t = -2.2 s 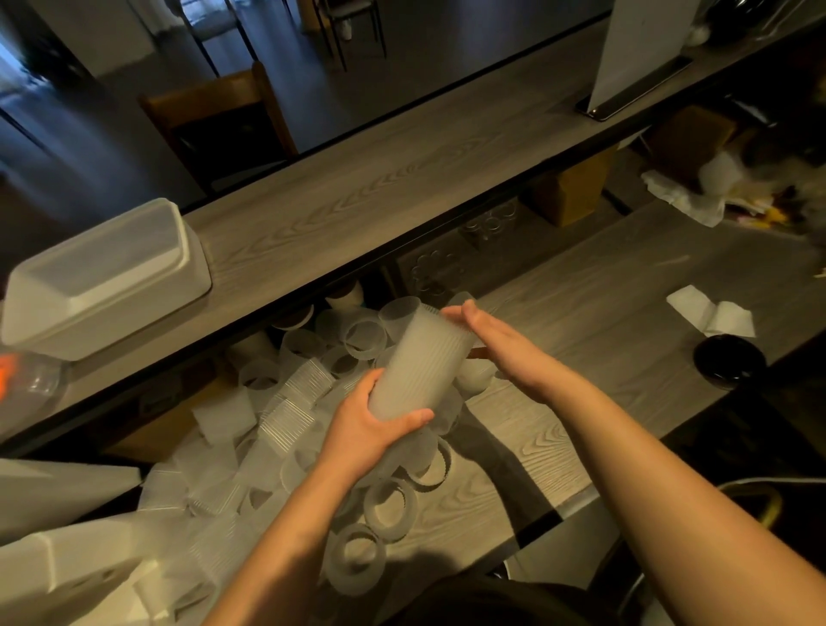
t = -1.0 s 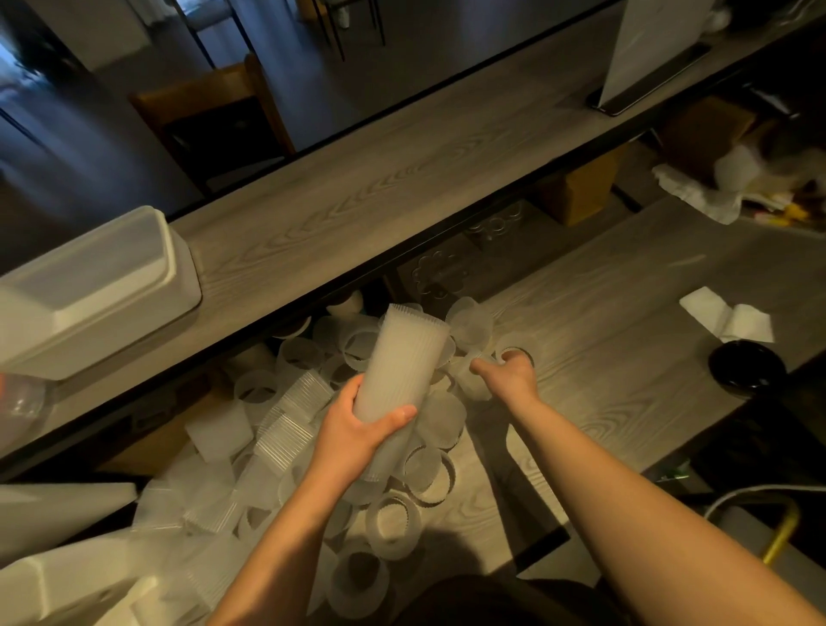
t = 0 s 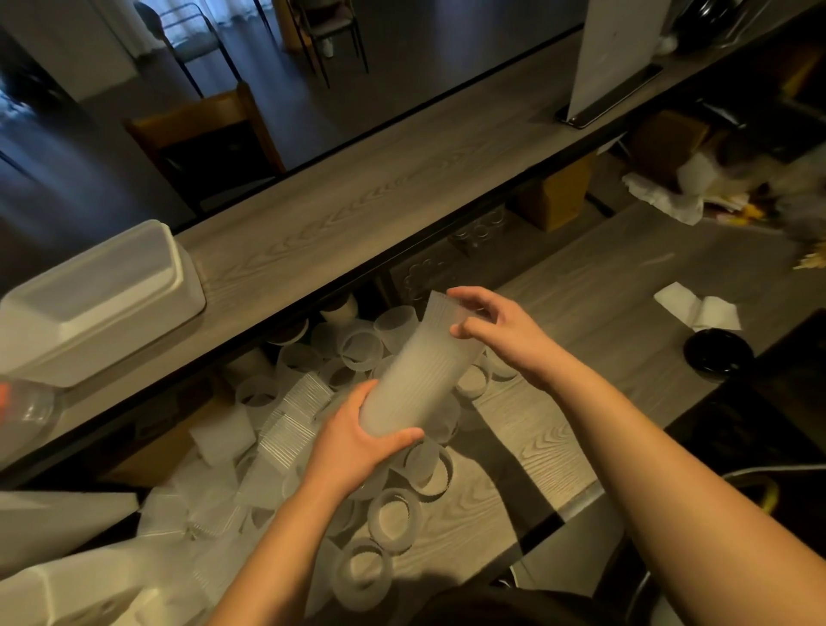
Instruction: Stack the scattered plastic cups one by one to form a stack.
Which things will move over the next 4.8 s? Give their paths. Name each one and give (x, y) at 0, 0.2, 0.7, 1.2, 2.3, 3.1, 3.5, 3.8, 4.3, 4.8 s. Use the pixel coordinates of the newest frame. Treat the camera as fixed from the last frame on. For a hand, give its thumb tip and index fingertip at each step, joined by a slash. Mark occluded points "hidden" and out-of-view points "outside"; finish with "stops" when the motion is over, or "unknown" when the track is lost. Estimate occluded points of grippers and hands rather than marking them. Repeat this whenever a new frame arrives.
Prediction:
tall stack of translucent plastic cups: (413, 374) (411, 370) (404, 360) (405, 352) (423, 378) (416, 377) (400, 370) (389, 362) (392, 362) (417, 373)
ribbed translucent plastic cup: (499, 367) (499, 367) (499, 367) (504, 356) (487, 302) hidden hidden hidden hidden hidden
translucent plastic cup: (471, 379) (471, 379) (471, 379) (471, 379) (471, 379) (471, 379) (471, 379) (467, 374) (483, 363) (472, 305)
left hand: (422, 432)/(386, 379) (424, 427)/(387, 376) (418, 401)/(383, 374) (421, 392)/(385, 367) (436, 425)/(399, 380) (427, 430)/(388, 387) (413, 416)/(375, 385) (404, 407)/(366, 378) (408, 407)/(367, 377) (426, 423)/(389, 382)
right hand: (450, 328)/(446, 292) (433, 323)/(433, 306) (489, 315)/(485, 316) (491, 373)/(518, 326) (505, 293)/(488, 282) (477, 311)/(459, 308) (473, 383)/(492, 342) (467, 393)/(476, 344) (485, 357)/(496, 337) (484, 286)/(471, 280)

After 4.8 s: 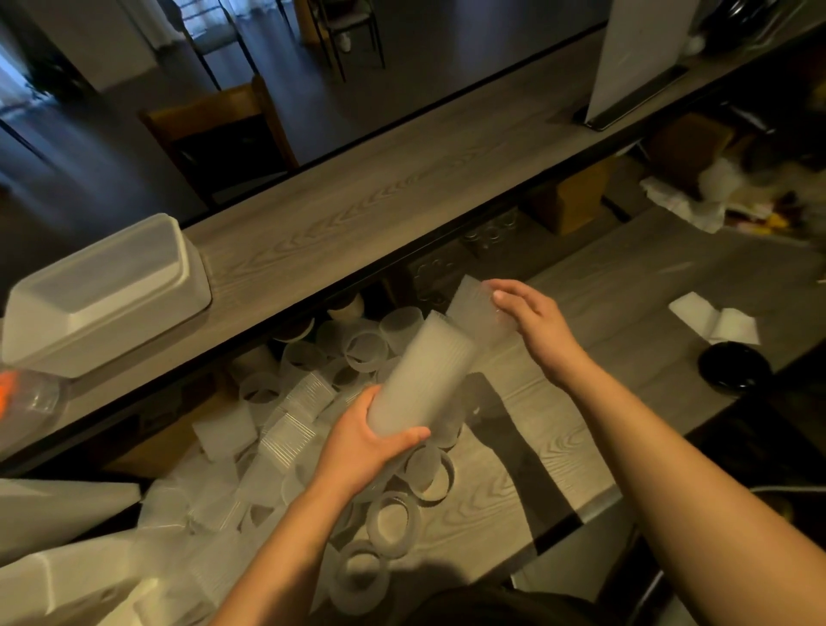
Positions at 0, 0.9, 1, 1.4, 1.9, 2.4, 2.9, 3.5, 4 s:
tall stack of translucent plastic cups: (421, 378) (395, 373) (391, 374) (387, 363) (381, 362) (386, 367) (375, 406) (373, 427) (377, 385)
translucent plastic cup: (466, 329) (466, 329) (466, 329) (468, 328) (467, 334) (486, 394) (470, 312) hidden hidden
translucent plastic cup: hidden hidden hidden hidden hidden hidden (471, 422) (471, 422) (479, 406)
left hand: (427, 430)/(392, 386) (409, 425)/(372, 394) (401, 425)/(369, 396) (399, 412)/(367, 385) (393, 408)/(361, 383) (396, 418)/(364, 388) (375, 469)/(350, 422) (369, 500)/(343, 436) (378, 443)/(365, 408)
right hand: (493, 292)/(480, 285) (486, 299)/(478, 302) (478, 311)/(488, 306) (463, 341)/(484, 301) (459, 345)/(474, 302) (475, 390)/(495, 365) (468, 316)/(483, 296) (405, 371)/(401, 348) (468, 407)/(504, 363)

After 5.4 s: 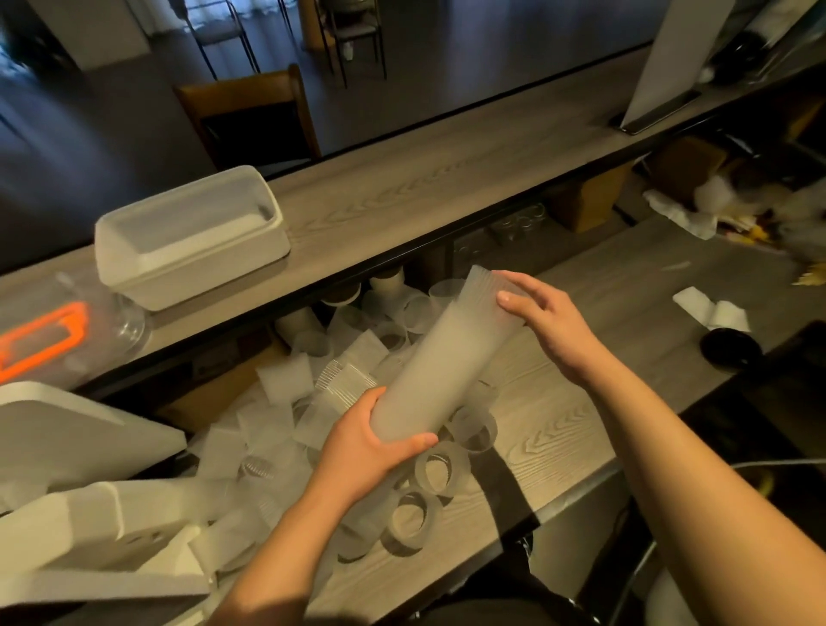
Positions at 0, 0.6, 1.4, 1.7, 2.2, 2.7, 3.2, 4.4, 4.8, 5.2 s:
tall stack of translucent plastic cups: (432, 374) (360, 412) (350, 420) (365, 416) (418, 411) (414, 402) (366, 418) (398, 423) (406, 421) (418, 413)
translucent plastic cup: hidden (457, 399) (462, 403) (480, 387) (484, 338) hidden hidden hidden hidden hidden
translucent plastic cup: hidden (466, 439) (466, 439) (466, 439) (466, 439) (466, 439) (472, 439) (505, 340) (480, 346) (464, 344)
left hand: (437, 438)/(398, 388) (374, 460)/(351, 418) (364, 468)/(341, 427) (378, 467)/(352, 425) (420, 483)/(391, 422) (418, 469)/(387, 413) (382, 464)/(354, 422) (408, 482)/(376, 427) (408, 491)/(372, 423) (417, 489)/(382, 426)
right hand: (497, 292)/(486, 272) (458, 312)/(447, 318) (441, 423)/(477, 383) (466, 394)/(493, 365) (491, 327)/(493, 296) (488, 323)/(467, 312) (461, 499)/(455, 424) (513, 325)/(515, 310) (490, 323)/(489, 303) (469, 329)/(467, 320)

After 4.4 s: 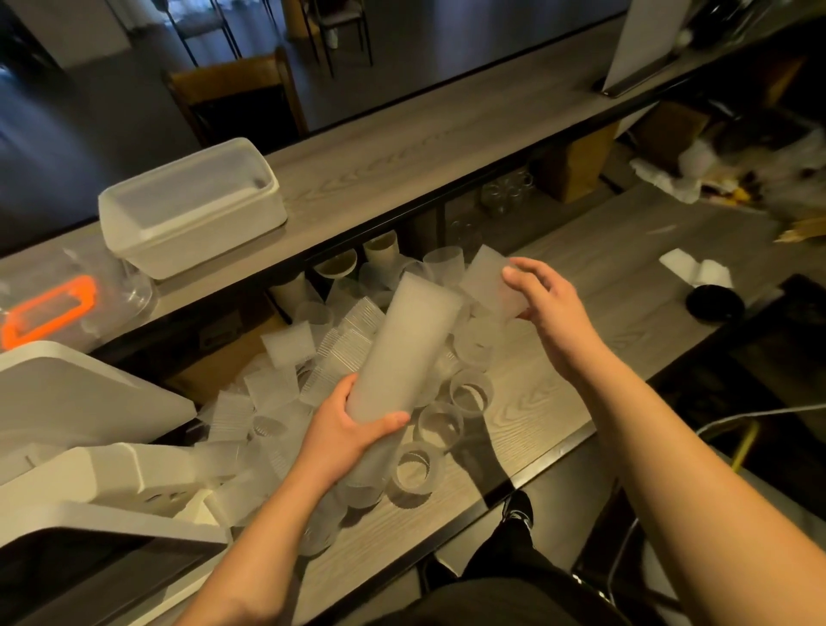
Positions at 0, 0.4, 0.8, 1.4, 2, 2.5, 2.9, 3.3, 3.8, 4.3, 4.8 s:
tall stack of translucent plastic cups: (398, 368) (405, 368) (416, 359) (382, 354) (386, 351) (404, 348) (426, 348) (421, 358) (392, 345) (391, 336) (394, 327)
translucent plastic cup: (494, 283) (471, 289) (456, 288) hidden hidden hidden hidden hidden hidden hidden hidden
ribbed translucent plastic cup: (470, 391) (470, 391) (470, 391) (470, 391) (475, 393) (509, 300) (500, 255) hidden hidden hidden hidden
translucent plastic cup: (475, 342) (475, 342) (475, 342) (475, 342) (475, 342) (475, 342) (475, 342) (475, 342) (481, 338) (476, 344) (498, 328)
left hand: (408, 416)/(376, 376) (409, 428)/(373, 374) (418, 426)/(383, 375) (395, 391)/(367, 366) (399, 392)/(371, 365) (413, 402)/(378, 360) (422, 416)/(387, 361) (418, 425)/(383, 372) (406, 400)/(373, 367) (414, 383)/(373, 361) (418, 371)/(379, 354)
right hand: (501, 269)/(503, 260) (479, 268)/(479, 254) (460, 274)/(459, 272) (476, 393)/(486, 361) (474, 415)/(481, 374) (508, 304)/(518, 280) (495, 263)/(495, 227) (498, 262)/(461, 270) (480, 338)/(506, 312) (487, 372)/(479, 321) (492, 344)/(507, 318)

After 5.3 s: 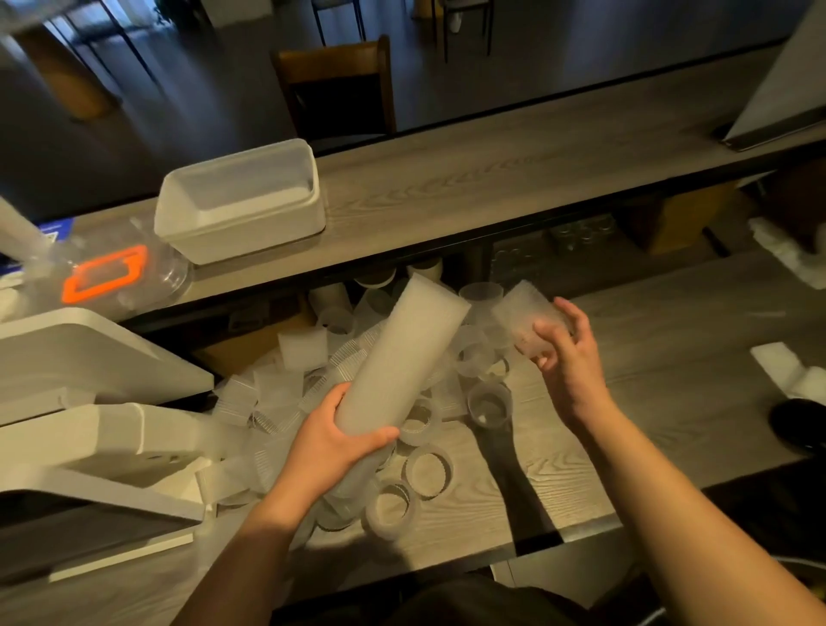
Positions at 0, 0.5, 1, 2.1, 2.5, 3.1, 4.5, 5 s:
tall stack of translucent plastic cups: (398, 368) (412, 388) (387, 374) (390, 367) (409, 378) (406, 386) (337, 364) (358, 361)
translucent plastic cup: (529, 318) (489, 312) hidden hidden hidden hidden hidden hidden
translucent plastic cup: (490, 403) (490, 403) (490, 403) (501, 408) (537, 297) hidden hidden hidden
ribbed translucent plastic cup: hidden hidden hidden hidden hidden hidden (438, 408) (475, 364)
left hand: (402, 434)/(367, 385) (396, 468)/(368, 392) (391, 435)/(370, 394) (395, 426)/(367, 386) (396, 447)/(365, 391) (386, 460)/(361, 395) (339, 438)/(307, 395) (353, 433)/(319, 384)
right hand: (530, 327)/(547, 297) (497, 318)/(492, 276) (502, 327)/(500, 321) (491, 409)/(515, 382) (547, 281)/(552, 270) (471, 303)/(453, 292) (418, 428)/(446, 382) (489, 359)/(496, 342)

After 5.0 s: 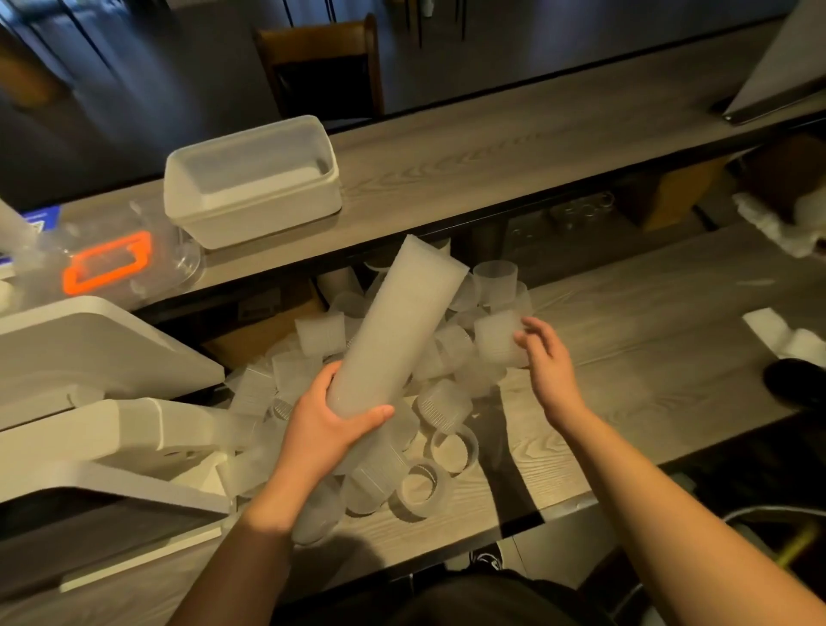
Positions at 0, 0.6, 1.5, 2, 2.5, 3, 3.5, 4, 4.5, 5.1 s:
tall stack of translucent plastic cups: (392, 338) (412, 351) (423, 323) (428, 289) (472, 313) (452, 316) (434, 321) (427, 332) (415, 277) (406, 80)
ribbed translucent plastic cup: (501, 338) (505, 268) (479, 266) hidden hidden hidden hidden hidden hidden hidden
ribbed translucent plastic cup: hidden (557, 429) (557, 429) (557, 429) (552, 441) (562, 362) (573, 215) (526, 237) hidden hidden
left hand: (394, 410)/(353, 364) (393, 423)/(364, 359) (403, 395)/(369, 338) (426, 365)/(387, 326) (465, 383)/(425, 339) (445, 390)/(406, 342) (418, 401)/(377, 341) (404, 416)/(370, 353) (414, 357)/(378, 322) (428, 141)/(370, 112)
right hand: (517, 332)/(520, 316) (526, 251)/(504, 244) (493, 241)/(474, 237) (507, 315)/(508, 305) (546, 472)/(544, 414) (544, 363)/(554, 342) (567, 212)/(547, 203) (509, 248)/(492, 215) (478, 259)/(459, 256) (423, 151)/(432, 101)

